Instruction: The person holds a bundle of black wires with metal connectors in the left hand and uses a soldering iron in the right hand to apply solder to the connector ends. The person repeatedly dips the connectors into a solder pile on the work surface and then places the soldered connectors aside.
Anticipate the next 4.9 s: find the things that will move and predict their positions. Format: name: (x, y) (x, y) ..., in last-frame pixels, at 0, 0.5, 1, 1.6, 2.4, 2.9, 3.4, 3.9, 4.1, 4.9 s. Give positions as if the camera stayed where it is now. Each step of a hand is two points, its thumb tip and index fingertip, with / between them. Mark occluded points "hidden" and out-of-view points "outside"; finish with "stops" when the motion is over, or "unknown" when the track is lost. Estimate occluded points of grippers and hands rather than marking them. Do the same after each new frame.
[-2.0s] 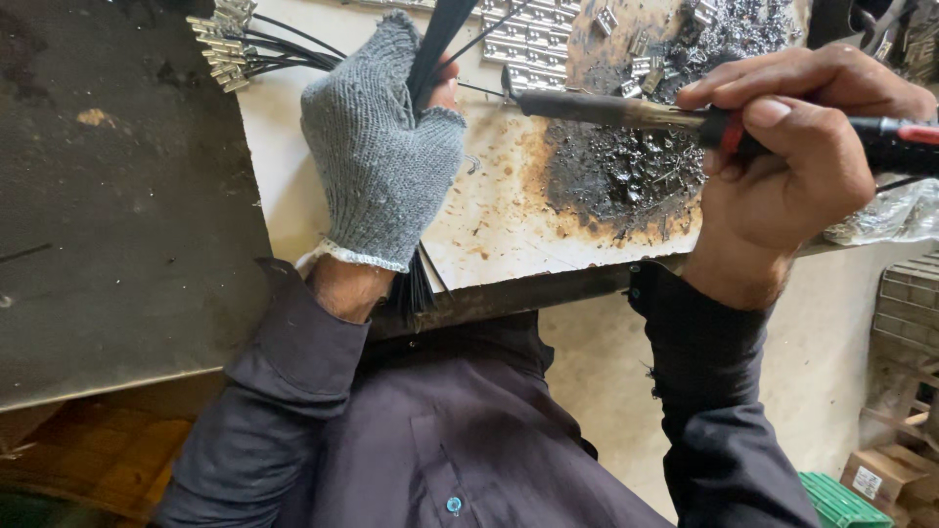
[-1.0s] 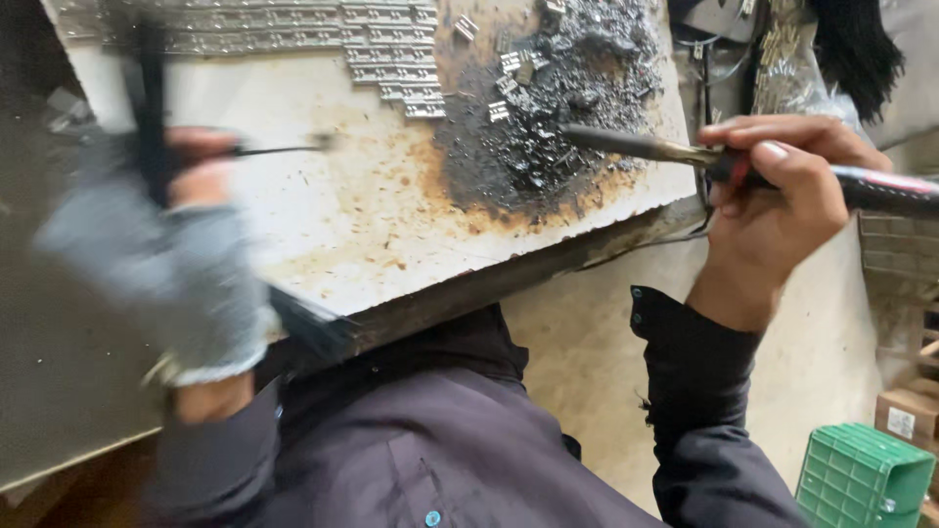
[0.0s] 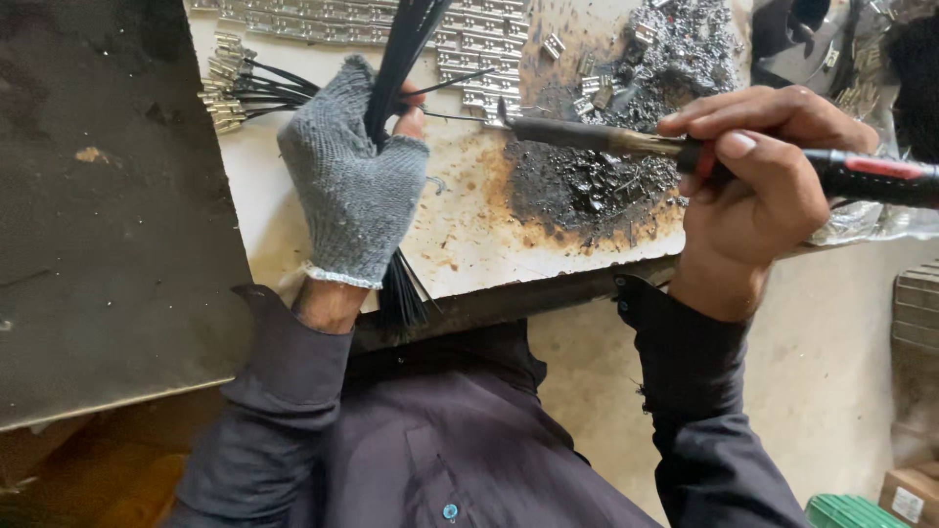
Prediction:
soldering iron with black and red handle: (707, 158) (672, 167) (783, 145) (774, 200) (700, 140) (673, 178) (818, 179) (786, 204) (789, 202) (784, 194)
bundle of black wires with metal connectors: (379, 120) (387, 131) (384, 129) (237, 190) (397, 132) (410, 130) (401, 130) (280, 192) (234, 215) (344, 108)
left hand: (416, 112)/(408, 98) (416, 111)/(413, 97) (404, 120)/(403, 100) (274, 187)/(273, 178) (431, 118)/(437, 112) (431, 121)/(433, 108) (419, 122)/(424, 110) (242, 183)/(236, 186) (283, 193)/(265, 198) (400, 87)/(393, 89)
right hand: (756, 143)/(721, 137) (707, 138)/(696, 142) (872, 120)/(813, 123) (826, 193)/(790, 184) (750, 119)/(719, 119) (690, 133)/(674, 151) (897, 170)/(851, 171) (829, 195)/(796, 189) (833, 194)/(795, 190) (838, 178)/(805, 187)

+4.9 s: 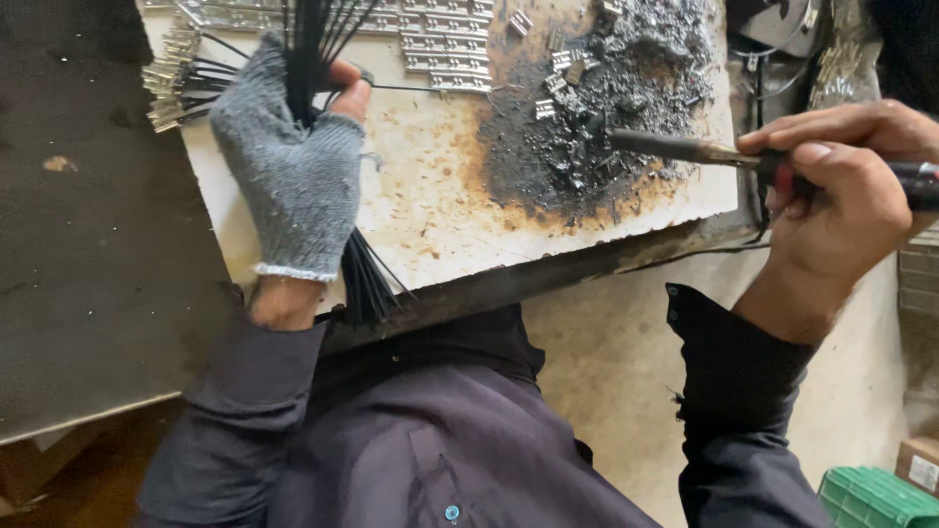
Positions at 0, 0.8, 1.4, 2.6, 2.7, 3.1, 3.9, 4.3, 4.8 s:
soldering iron with black and red handle: (775, 170) (647, 97) (686, 81) (738, 147) (724, 140) (668, 111) (650, 109) (769, 151) (758, 148)
bundle of black wires with metal connectors: (304, 106) (339, 112) (341, 103) (316, 137) (318, 124) (352, 116) (371, 111) (345, 110) (211, 215)
small silver metal connector: hidden hidden hidden hidden hidden hidden hidden (206, 31) (111, 136)
left hand: (362, 80)/(353, 82) (369, 97)/(358, 83) (372, 89)/(359, 77) (368, 125)/(363, 121) (365, 105)/(365, 99) (383, 90)/(380, 74) (391, 101)/(389, 80) (368, 101)/(366, 81) (242, 198)/(238, 184)
right hand: (831, 150)/(797, 161) (692, 57)/(669, 74) (760, 49)/(714, 70) (811, 129)/(770, 132) (783, 121)/(746, 125) (724, 88)/(696, 89) (692, 84)/(661, 99) (847, 137)/(812, 148) (818, 136)/(783, 136)

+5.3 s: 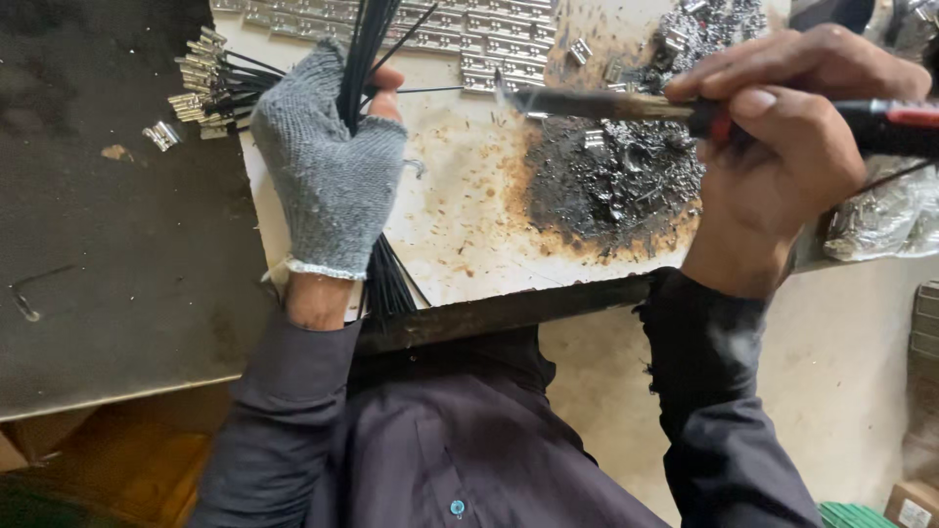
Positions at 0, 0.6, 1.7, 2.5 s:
soldering iron with black and red handle: (712, 119) (670, 172) (793, 197) (782, 148)
bundle of black wires with metal connectors: (351, 111) (371, 113) (218, 213) (379, 114)
left hand: (384, 94)/(390, 84) (393, 104)/(391, 87) (267, 212)/(254, 202) (418, 97)/(417, 93)
right hand: (775, 86)/(741, 95) (648, 128)/(635, 145) (835, 185)/(799, 176) (802, 108)/(779, 134)

